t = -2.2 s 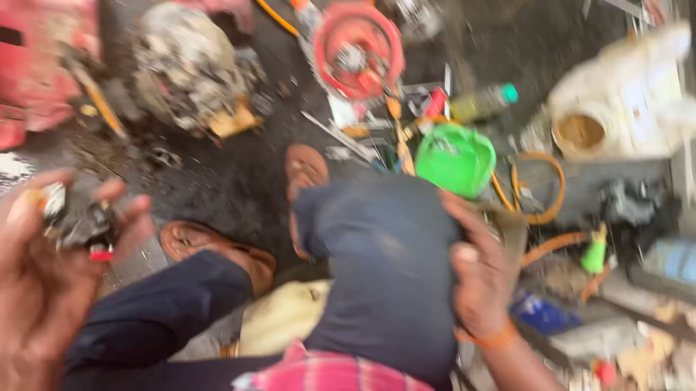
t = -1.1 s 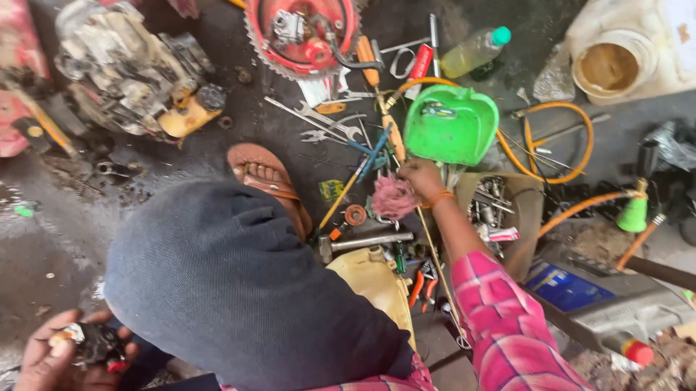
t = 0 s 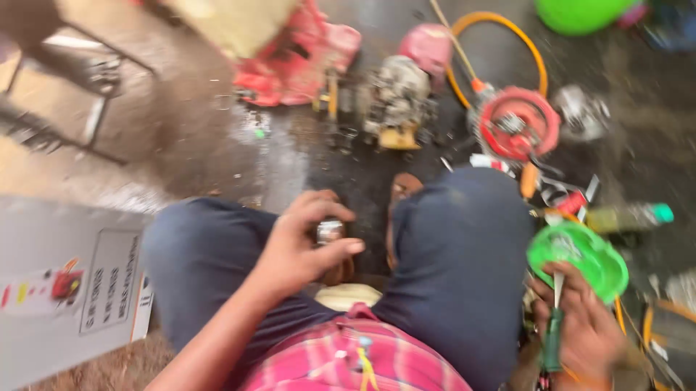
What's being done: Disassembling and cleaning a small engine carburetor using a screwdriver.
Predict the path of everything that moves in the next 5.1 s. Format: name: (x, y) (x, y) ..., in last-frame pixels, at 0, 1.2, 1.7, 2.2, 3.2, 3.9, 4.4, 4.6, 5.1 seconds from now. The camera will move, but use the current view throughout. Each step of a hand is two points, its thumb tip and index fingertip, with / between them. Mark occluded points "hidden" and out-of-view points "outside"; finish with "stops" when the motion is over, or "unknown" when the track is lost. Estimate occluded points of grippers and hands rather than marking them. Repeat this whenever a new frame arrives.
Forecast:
green-handled screwdriver: (555, 320) (398, 288) (396, 296) (381, 264) (427, 255) (404, 257) (411, 257) (419, 261) (419, 260)
left hand: (356, 248)/(346, 217) (344, 237)/(333, 219) (348, 236)/(329, 217) (331, 228)/(327, 212) (347, 238)/(351, 212) (343, 236)/(342, 216) (346, 243)/(347, 222) (351, 246)/(350, 228) (356, 245)/(349, 222)
right hand: (595, 293)/(561, 270) (404, 316)/(399, 284) (407, 311)/(394, 285) (396, 305)/(388, 274) (466, 273)/(479, 230) (443, 286)/(453, 252) (451, 295)/(458, 258) (446, 297)/(460, 265) (452, 282)/(464, 250)

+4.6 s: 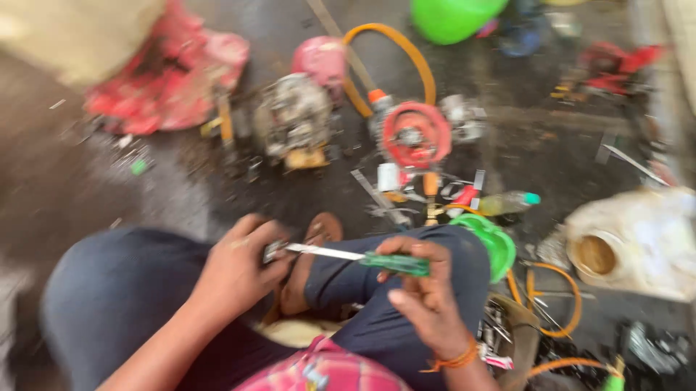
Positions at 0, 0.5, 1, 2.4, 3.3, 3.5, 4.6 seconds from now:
small carburetor with black top and red knob: (273, 252) (269, 246) (270, 244) (260, 246) (260, 245) (261, 247) (266, 250)
green-handled screwdriver: (359, 257) (358, 256) (361, 256) (350, 277) (328, 276) (327, 269) (349, 266)
left hand: (287, 258)/(282, 240) (293, 256)/(281, 234) (289, 257)/(281, 236) (281, 248)/(270, 235) (275, 250)/(266, 233) (281, 254)/(268, 234) (272, 248)/(282, 243)
right hand: (388, 284)/(396, 252) (392, 269)/(397, 238) (398, 272)/(401, 237) (373, 297)/(367, 278) (354, 287)/(341, 261) (348, 283)/(341, 265) (401, 280)/(389, 252)

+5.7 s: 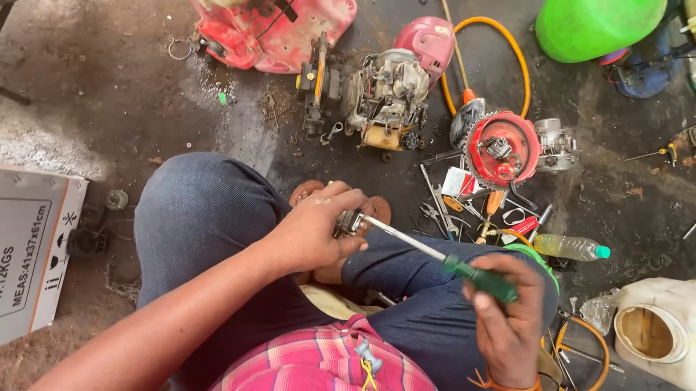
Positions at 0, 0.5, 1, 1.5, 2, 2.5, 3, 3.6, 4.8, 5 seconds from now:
small carburetor with black top and red knob: (349, 223) (352, 219) (358, 220) (342, 212) (342, 216) (341, 225) (344, 218) (339, 211) (338, 200) (338, 201)
green-handled screwdriver: (440, 257) (441, 260) (362, 289) (403, 264) (408, 283) (387, 280) (411, 276) (421, 254) (424, 250) (427, 257)
left hand: (363, 247)/(366, 214) (363, 235)/(362, 202) (365, 244)/(361, 203) (352, 223)/(347, 196) (355, 224)/(346, 198) (357, 229)/(344, 207) (347, 226)/(346, 199) (352, 227)/(341, 194) (346, 221)/(341, 178) (350, 224)/(338, 171)
right hand: (481, 284)/(489, 252) (488, 288)/(499, 251) (366, 314)/(361, 291) (412, 292)/(408, 264) (422, 313)/(423, 282) (397, 318)/(385, 292) (418, 288)/(423, 274) (453, 292)/(489, 241) (469, 283)/(469, 252) (470, 282)/(472, 247)

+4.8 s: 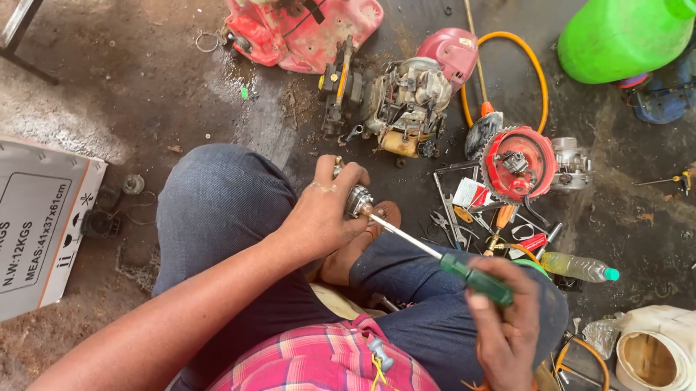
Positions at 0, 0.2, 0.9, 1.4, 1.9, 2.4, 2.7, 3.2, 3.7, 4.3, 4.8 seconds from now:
green-handled screwdriver: (439, 256) (441, 264) (439, 264) (417, 274) (413, 274) (404, 274) (398, 272) (415, 262) (433, 261) (434, 258) (443, 250)
left hand: (364, 222)/(363, 179) (368, 226)/(361, 172) (372, 221)/(351, 146) (374, 220)/(364, 177) (370, 218)/(365, 179) (376, 219)/(368, 183) (363, 207)/(365, 176) (372, 226)/(370, 184) (367, 221)/(371, 181) (375, 226)/(373, 187) (368, 217)/(379, 179)
right hand: (483, 293)/(484, 262) (485, 292)/(488, 257) (483, 307)/(513, 267) (433, 305)/(436, 276) (431, 308)/(433, 280) (424, 295)/(407, 275) (414, 295)/(401, 275) (437, 286)/(426, 267) (490, 296)/(488, 249) (479, 282)/(482, 247) (498, 278)/(487, 254)

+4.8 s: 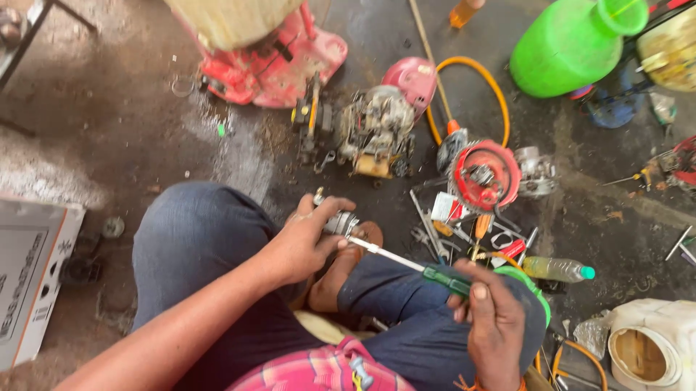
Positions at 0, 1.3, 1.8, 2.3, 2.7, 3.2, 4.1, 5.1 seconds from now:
small carburetor with black top and red knob: (340, 223) (350, 226) (365, 227) (369, 229) (387, 231) (355, 219) (325, 229) (339, 215)
green-handled screwdriver: (419, 268) (442, 271) (464, 274) (482, 256) hidden hidden hidden hidden
small black carburetor diaphragm plate: hidden hidden hidden hidden hidden hidden (337, 214) (420, 202)
left hand: (342, 242)/(350, 206) (370, 241)/(375, 207) (387, 242)/(393, 209) (394, 240)/(401, 210) (392, 225)/(404, 210) (368, 202)/(375, 191) (326, 202)/(343, 201) (375, 249)/(355, 221)
right hand: (471, 291)/(459, 269) (502, 302)/(498, 262) (526, 315)/(531, 283) (532, 277)/(561, 249) (411, 241)/(408, 232) (409, 210)/(407, 205) (335, 231)/(354, 204) (430, 208)/(428, 203)

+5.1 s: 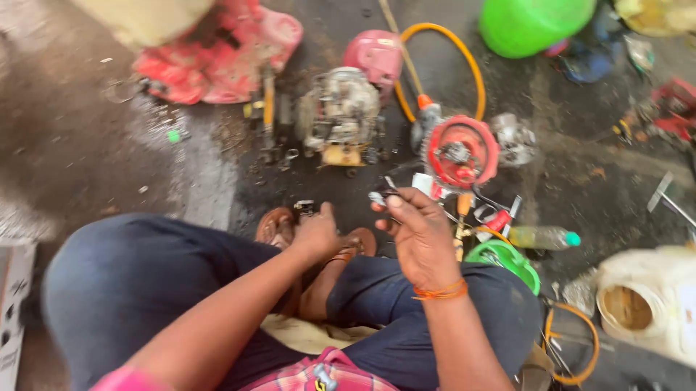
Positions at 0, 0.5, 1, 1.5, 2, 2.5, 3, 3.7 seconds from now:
silver carburetor with orange primer bulb: (456, 152) (456, 152) (453, 158) (377, 199) (344, 223) (337, 245) (258, 193) (210, 150)
small black carburetor diaphragm plate: (383, 197) (432, 192) (513, 164) (440, 148) (446, 142) stops
left hand: (349, 239)/(326, 211) (374, 219)/(365, 187) (435, 165)/(445, 150) (363, 222)/(361, 197) (311, 217)/(310, 206) (322, 252)/(320, 232) (279, 191)/(271, 184) (253, 154)/(243, 157)
right hand: (395, 202)/(392, 196) (435, 202)/(432, 193) (514, 173)/(522, 167) (442, 151)/(449, 146) (603, 206)/(608, 198) (495, 271)/(490, 256) (483, 216)/(478, 200) (277, 227)/(278, 219)

